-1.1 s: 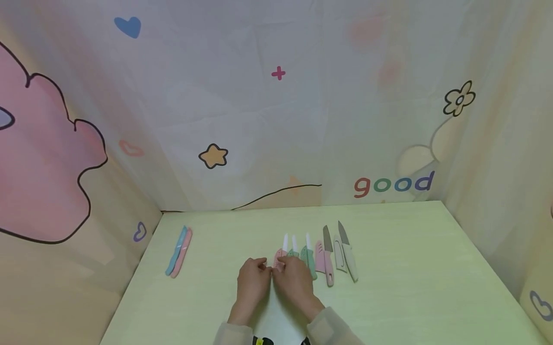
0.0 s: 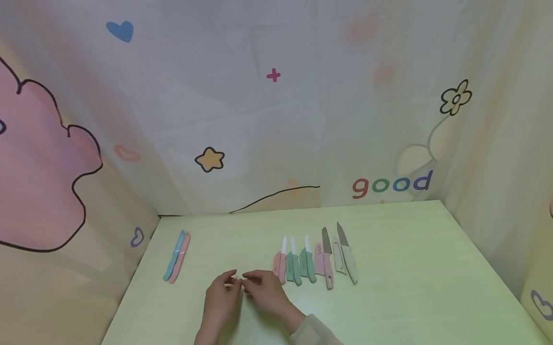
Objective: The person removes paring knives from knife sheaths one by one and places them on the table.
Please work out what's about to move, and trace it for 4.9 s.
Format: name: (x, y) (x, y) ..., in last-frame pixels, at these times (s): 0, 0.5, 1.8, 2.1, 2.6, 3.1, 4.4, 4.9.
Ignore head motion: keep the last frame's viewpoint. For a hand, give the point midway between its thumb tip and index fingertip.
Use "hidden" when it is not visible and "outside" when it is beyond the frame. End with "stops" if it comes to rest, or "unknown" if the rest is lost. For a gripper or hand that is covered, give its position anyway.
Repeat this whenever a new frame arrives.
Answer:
pink paring knife with white blade: (179, 263) (179, 263) (190, 259) (195, 262) (195, 265) (198, 270) (232, 275) (243, 277)
pink knife sheath: (186, 242) (186, 242) (197, 245) (201, 248) (203, 249) (204, 252) (231, 249) (240, 250)
left hand: (243, 268) (214, 261) (199, 265) (200, 267) (194, 265) (202, 272) (239, 274) (249, 276)
right hand: (246, 271) (231, 269) (220, 274) (220, 277) (219, 279) (219, 279) (238, 272) (245, 274)

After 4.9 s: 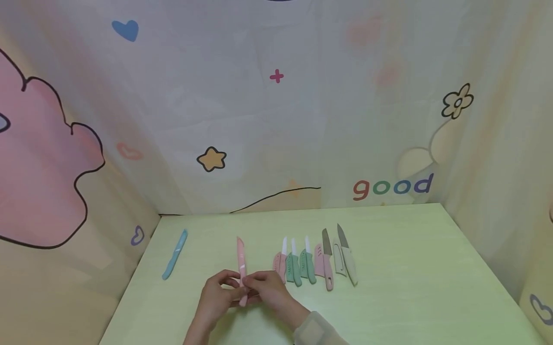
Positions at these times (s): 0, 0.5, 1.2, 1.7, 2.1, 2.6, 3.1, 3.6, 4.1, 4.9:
pink paring knife with white blade: (244, 277) (252, 279) (258, 286) (267, 291) (272, 293) (277, 294) (285, 295) (290, 297) stops
pink knife sheath: (241, 250) (250, 252) (256, 258) (263, 261) (267, 262) (274, 263) (281, 264) (287, 266) stops
left hand: (249, 276) (257, 275) (258, 258) (264, 256) (267, 256) (274, 257) (283, 258) (288, 260) stops
right hand: (246, 274) (254, 274) (260, 281) (268, 283) (272, 282) (277, 284) (285, 285) (289, 287) stops

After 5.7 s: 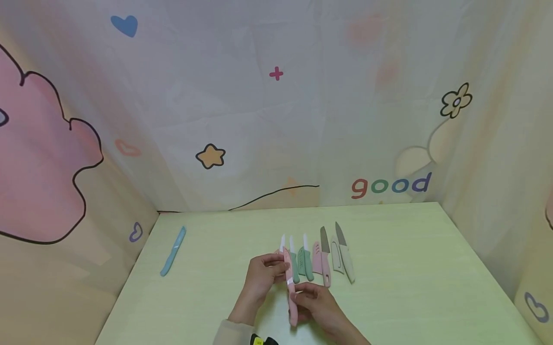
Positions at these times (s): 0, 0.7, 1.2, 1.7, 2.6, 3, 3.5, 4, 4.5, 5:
pink paring knife with white blade: (292, 295) (292, 298) (293, 299) (292, 301) (291, 304) (291, 306) (291, 309) (291, 309) (294, 308) (298, 301)
right hand: (291, 287) (291, 290) (291, 290) (291, 293) (291, 298) (291, 300) (291, 302) (290, 304) (292, 303) (297, 295)

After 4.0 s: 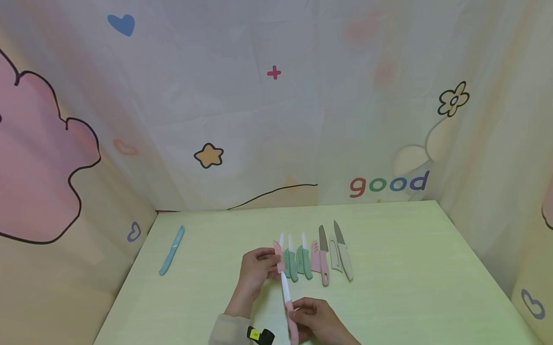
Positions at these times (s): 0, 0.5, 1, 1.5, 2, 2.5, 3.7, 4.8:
pink paring knife with white blade: (289, 308) (292, 307) (296, 299) (300, 293) (303, 289) (302, 286) stops
pink knife sheath: (279, 257) (277, 259) (282, 267) (287, 276) (292, 287) (293, 292) (296, 293) (297, 294)
left hand: (280, 249) (278, 250) (283, 258) (288, 267) (293, 277) (295, 283) (298, 283) (299, 284)
right hand: (289, 303) (291, 302) (295, 293) (299, 288) (301, 286) (301, 283) (303, 277) (304, 278)

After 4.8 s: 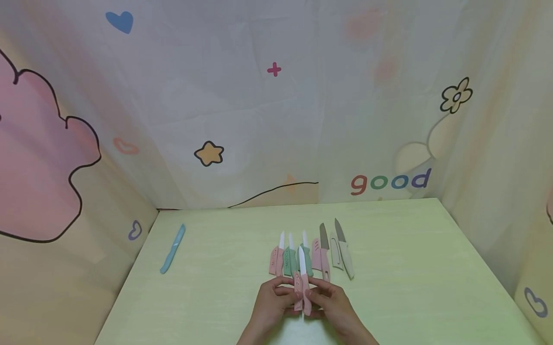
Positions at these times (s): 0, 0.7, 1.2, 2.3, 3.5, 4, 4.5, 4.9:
pink paring knife with white blade: (305, 281) (302, 279) (299, 276) (287, 269) (274, 263) (270, 259) (267, 256) (266, 254)
pink knife sheath: (298, 292) (295, 290) (292, 287) (279, 280) (268, 272) (265, 267) (261, 263) (260, 261)
left hand: (300, 282) (297, 281) (295, 278) (280, 274) (269, 268) (265, 263) (262, 259) (260, 257)
right hand: (305, 276) (302, 277) (301, 276) (289, 270) (277, 264) (274, 259) (271, 256) (269, 252)

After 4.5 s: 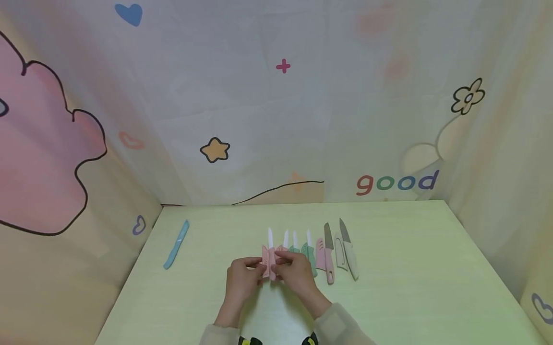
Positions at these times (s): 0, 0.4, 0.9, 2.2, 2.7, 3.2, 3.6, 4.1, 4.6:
left hand: (266, 257) (264, 255) (261, 253) (265, 252) (266, 251) (261, 248) (252, 250) (232, 250) (203, 247)
right hand: (275, 254) (273, 251) (269, 250) (272, 255) (272, 256) (265, 249) (257, 250) (242, 250) (229, 250)

